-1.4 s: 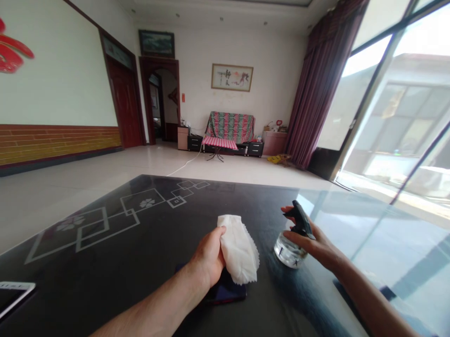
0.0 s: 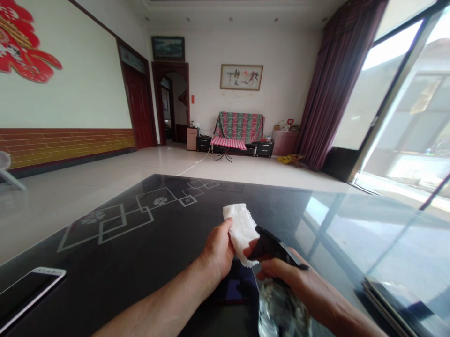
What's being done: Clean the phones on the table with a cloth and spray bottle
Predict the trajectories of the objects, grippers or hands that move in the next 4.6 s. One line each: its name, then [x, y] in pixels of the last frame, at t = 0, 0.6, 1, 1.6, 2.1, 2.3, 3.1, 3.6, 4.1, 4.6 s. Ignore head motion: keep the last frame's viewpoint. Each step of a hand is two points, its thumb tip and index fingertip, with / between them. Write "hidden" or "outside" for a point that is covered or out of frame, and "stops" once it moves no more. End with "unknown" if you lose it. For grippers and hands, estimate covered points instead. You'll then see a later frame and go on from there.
white cloth: [241, 232] [243, 234] [241, 231] [249, 246] [249, 243] [249, 243] [247, 241] [223, 257] [225, 256] [228, 257]
clear spray bottle with black trigger: [283, 292] [295, 291] [296, 292] [299, 289] [305, 252] [310, 250] [306, 244] stops
left hand: [230, 218]/[239, 218] [231, 219]/[239, 219] [228, 216]/[236, 214] [239, 225]/[250, 228] [235, 221]/[246, 223] [235, 222]/[245, 224] [235, 221]/[243, 223] [218, 231]/[223, 236] [221, 248]/[220, 223] [221, 256]/[224, 250]
right hand: [265, 259]/[252, 245] [272, 254]/[260, 248] [272, 257]/[260, 250] [275, 256]/[264, 251] [299, 231]/[296, 218] [305, 228]/[303, 217] [320, 257]/[330, 233] [237, 258]/[246, 224] [235, 263]/[234, 243] [238, 254]/[237, 246]

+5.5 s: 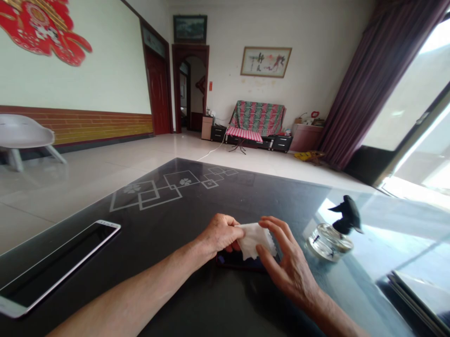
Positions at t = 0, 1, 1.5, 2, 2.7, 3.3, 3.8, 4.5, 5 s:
white cloth: [254, 240] [274, 233] [274, 243] [268, 245] [239, 244] [235, 243] [244, 238] [236, 253] [238, 238]
left hand: [244, 235]/[245, 235] [235, 276]/[230, 241] [234, 282]/[236, 246] [241, 278]/[241, 237] [241, 273]/[240, 239] [241, 272]/[239, 241] [236, 272]/[239, 237] [233, 271]/[236, 237] [236, 260]/[238, 235]
right hand: [262, 246]/[261, 226] [279, 237]/[272, 229] [285, 250]/[277, 239] [281, 259]/[269, 246] [252, 254]/[238, 246] [243, 255]/[229, 247] [254, 248]/[243, 240] [247, 258]/[235, 260] [248, 247]/[235, 237]

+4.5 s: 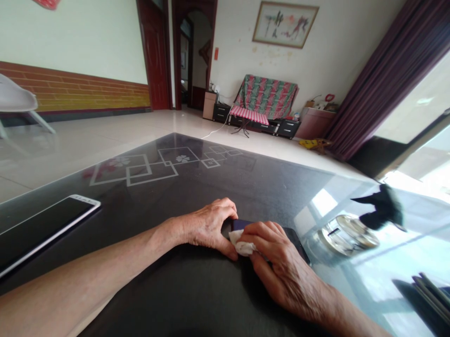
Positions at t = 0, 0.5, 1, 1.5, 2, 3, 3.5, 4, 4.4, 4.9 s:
white cloth: [240, 243] [243, 225] [248, 238] [247, 235] [261, 227] [248, 236] [257, 226] [275, 221] [246, 230] [260, 227]
left hand: [234, 262]/[240, 224] [238, 249]/[242, 221] [238, 251]/[245, 220] [239, 250]/[244, 219] [238, 249]/[246, 217] [235, 245]/[245, 218] [236, 246]/[244, 218] [236, 244]/[244, 217] stops
right hand: [254, 250]/[238, 252] [253, 236]/[238, 224] [259, 242]/[246, 244] [258, 242]/[243, 241] [267, 237]/[257, 230] [261, 251]/[247, 244] [267, 238]/[256, 231] [282, 226]/[280, 232] [259, 242]/[249, 237] [273, 239]/[261, 233]

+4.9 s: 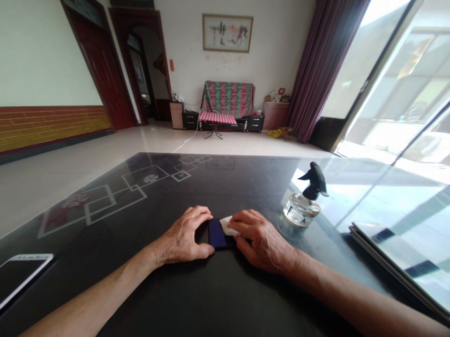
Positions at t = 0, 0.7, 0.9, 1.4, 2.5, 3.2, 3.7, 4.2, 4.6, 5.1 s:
white cloth: [229, 226] [260, 227] [261, 231] [264, 234] [219, 242] [224, 240] [253, 216] [270, 237] [256, 215] [271, 238]
left hand: [209, 248]/[215, 221] [208, 246]/[216, 222] [209, 247]/[216, 222] [210, 247]/[216, 221] [198, 239]/[217, 222] [216, 254]/[216, 219] [214, 249]/[215, 220] stops
right hand: [241, 233]/[231, 231] [271, 233]/[261, 232] [271, 238]/[260, 238] [275, 243]/[260, 242] [236, 252]/[219, 251] [230, 249]/[223, 246] [259, 218]/[262, 227] [277, 242]/[268, 244] [261, 218]/[256, 221] [280, 245]/[268, 239]

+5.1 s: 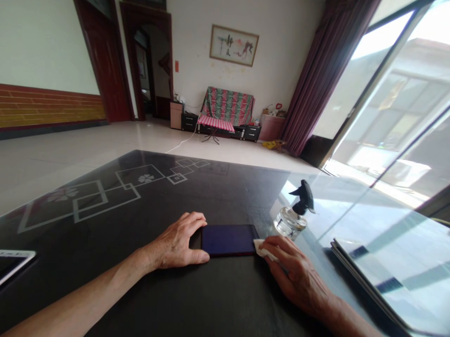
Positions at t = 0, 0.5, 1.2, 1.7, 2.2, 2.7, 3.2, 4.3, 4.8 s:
white cloth: [262, 248] [252, 227] [251, 228] [250, 229] [232, 233] [247, 230] [249, 228] [242, 228] [220, 232]
left hand: [207, 256]/[211, 228] [207, 257]/[211, 228] [209, 258]/[211, 227] [209, 259]/[210, 227] [206, 256]/[210, 228] [207, 256]/[210, 227] [207, 259]/[210, 228] [200, 257]/[207, 226] [198, 255]/[208, 228]
right hand: [269, 256]/[258, 250] [255, 230]/[250, 234] [253, 235]/[250, 235] [260, 233]/[247, 227] [245, 239]/[229, 233] [258, 236]/[244, 231] [258, 234]/[246, 228] [252, 234]/[238, 226] [231, 240]/[215, 232]

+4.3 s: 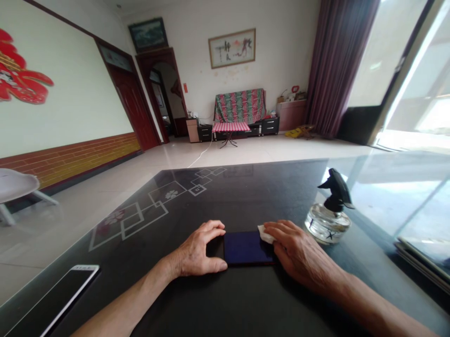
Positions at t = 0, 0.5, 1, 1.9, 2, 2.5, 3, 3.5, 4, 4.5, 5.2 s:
white cloth: [265, 234] [241, 240] [240, 241] [227, 263] [227, 253] [227, 254] [229, 243] [228, 268] [246, 260] [229, 259] [264, 264]
left hand: [224, 267]/[228, 235] [223, 266]/[229, 237] [222, 264]/[228, 237] [213, 235]/[226, 236] stops
right hand: [278, 240]/[260, 232] [254, 248]/[236, 241] [252, 248]/[235, 242] [240, 269]/[222, 270] [240, 261]/[223, 261] [241, 259]/[225, 261] [242, 249]/[225, 248] [246, 275]/[226, 277] [259, 260]/[248, 267] [243, 263]/[229, 267] [285, 272]/[254, 266]

